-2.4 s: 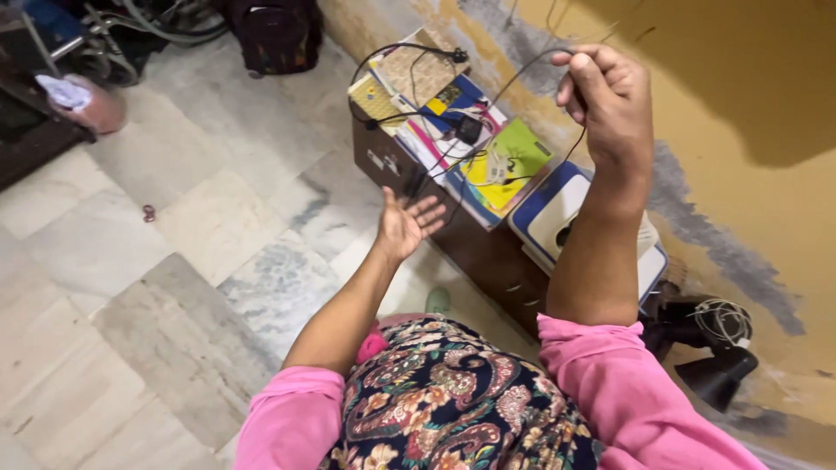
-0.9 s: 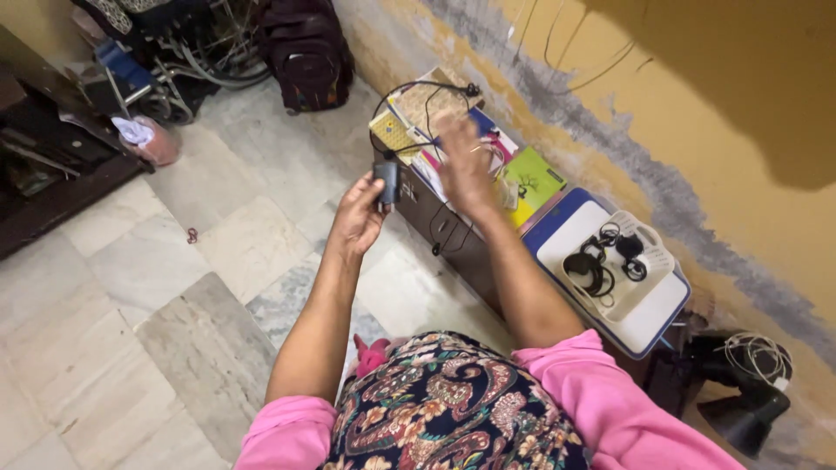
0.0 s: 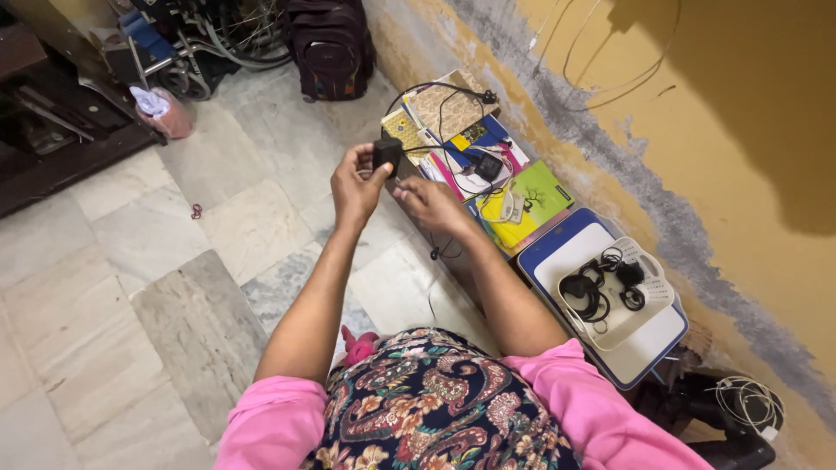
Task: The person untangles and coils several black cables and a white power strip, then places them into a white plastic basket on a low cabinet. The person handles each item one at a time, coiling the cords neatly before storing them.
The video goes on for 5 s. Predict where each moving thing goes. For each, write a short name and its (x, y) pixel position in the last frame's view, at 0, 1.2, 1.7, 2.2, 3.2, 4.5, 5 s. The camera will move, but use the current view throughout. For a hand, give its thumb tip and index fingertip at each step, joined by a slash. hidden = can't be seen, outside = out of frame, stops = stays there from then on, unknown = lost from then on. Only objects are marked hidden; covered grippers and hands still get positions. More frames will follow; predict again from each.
black power adapter with thin cord: (387, 157) (379, 184) (385, 183) (366, 191) (357, 183) (400, 194) (456, 203)
left hand: (386, 162)/(369, 144) (374, 188)/(364, 174) (383, 193)/(384, 175) (361, 196)/(345, 181) (357, 185)/(342, 174) (399, 205)/(382, 191) (446, 211)/(452, 211)
right hand: (400, 194)/(400, 195) (404, 189)/(402, 189) (396, 193)/(391, 201) (384, 201)/(387, 196) (388, 209)/(390, 204) (420, 206)/(424, 195) (464, 207)/(456, 204)

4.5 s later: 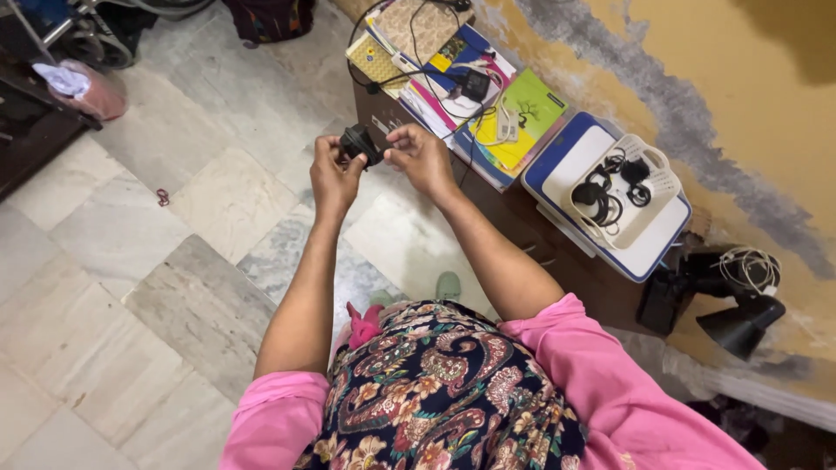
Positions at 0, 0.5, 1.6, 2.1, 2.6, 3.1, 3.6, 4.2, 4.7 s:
black power adapter with thin cord: (361, 145) (430, 141) (637, 182) (642, 189) (645, 179) (646, 173) (621, 208) stops
left hand: (363, 156)/(341, 144) (415, 155)/(420, 154) (608, 198)/(605, 184) (619, 179)/(618, 197) (626, 172)/(615, 192) (608, 161)/(607, 178) (481, 139)/(497, 149) (332, 114)/(362, 108) (326, 95)/(355, 94)
right hand: (386, 154)/(388, 140) (436, 145)/(427, 143) (606, 201)/(606, 201) (618, 206)/(631, 204) (604, 192)/(623, 192) (602, 195)/(622, 175) (569, 191)/(590, 177) (474, 152)/(480, 136) (478, 132)/(477, 121)

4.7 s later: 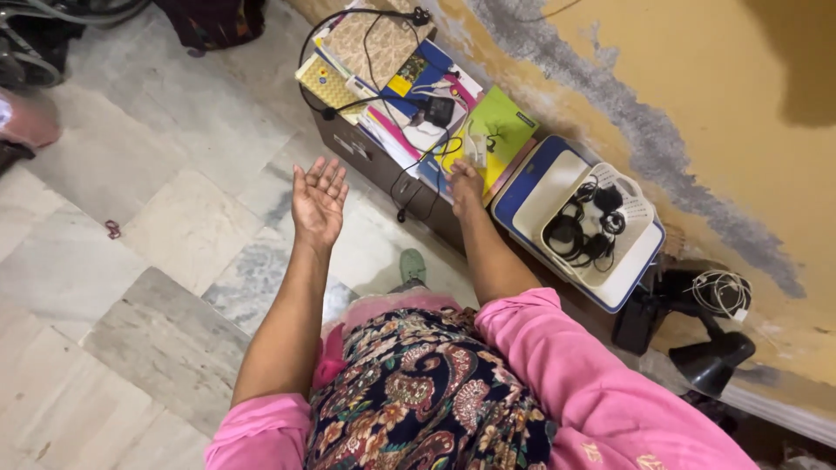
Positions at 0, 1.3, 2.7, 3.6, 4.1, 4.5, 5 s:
white battery charger with cord: (474, 150) (470, 158) (248, 188) (279, 160) (285, 216) (321, 220) (259, 178)
left hand: (294, 167)/(324, 157) (369, 154)/(386, 155) (209, 193)/(260, 167) (284, 223)/(224, 176) (281, 264)/(259, 210) (302, 282)/(292, 223) (277, 229)/(222, 186)
right hand: (453, 170)/(453, 159) (487, 113)/(480, 106) (353, 182)/(331, 182) (319, 220)/(312, 209) (313, 216)/(312, 209) (299, 196)/(295, 193) (286, 224)/(286, 224)

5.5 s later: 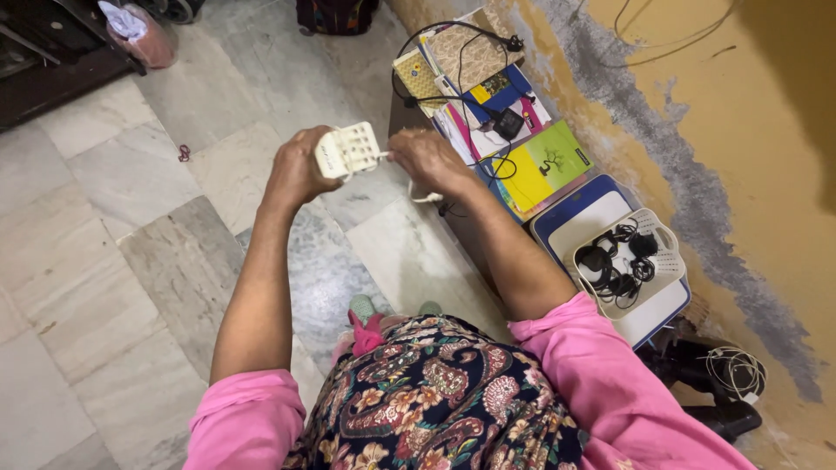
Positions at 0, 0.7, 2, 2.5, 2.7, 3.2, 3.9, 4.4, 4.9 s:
white battery charger with cord: (347, 150) (390, 139) (405, 181) (356, 121) (355, 135) (385, 177) (416, 175) (487, 244) (528, 294)
left hand: (340, 178)/(328, 130) (389, 194)/(381, 129) (388, 223)/(398, 162) (371, 159)/(337, 111) (372, 168)/(330, 127) (378, 200)/(379, 156) (416, 205)/(391, 165) (480, 256)/(470, 218) (520, 306)/(523, 271)
right hand: (390, 156)/(393, 151) (407, 142)/(398, 132) (412, 143)/(409, 141) (406, 161)/(401, 140) (416, 157)/(400, 156) (400, 178)/(407, 172) (427, 184)/(433, 163) (503, 258)/(500, 252) (538, 312)/(534, 302)

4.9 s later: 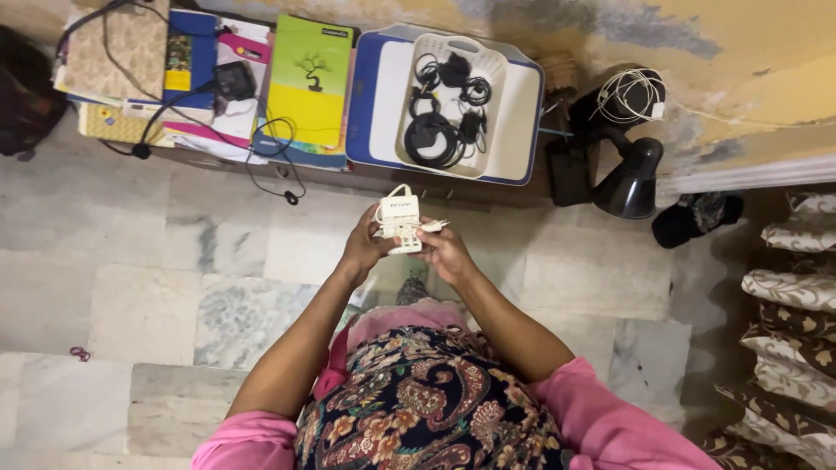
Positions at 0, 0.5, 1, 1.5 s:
black power adapter with thin cord: (472, 127) (472, 127) (454, 86) (446, 63)
white battery charger with cord: (400, 222) (510, 143) (513, 137) (463, 103)
left hand: (399, 242)/(380, 204) (451, 165)/(462, 146) (452, 148)/(452, 116) (424, 137)/(431, 114)
right hand: (419, 231)/(415, 219) (515, 154)/(524, 144) (517, 150)/(529, 142) (458, 116)/(479, 106)

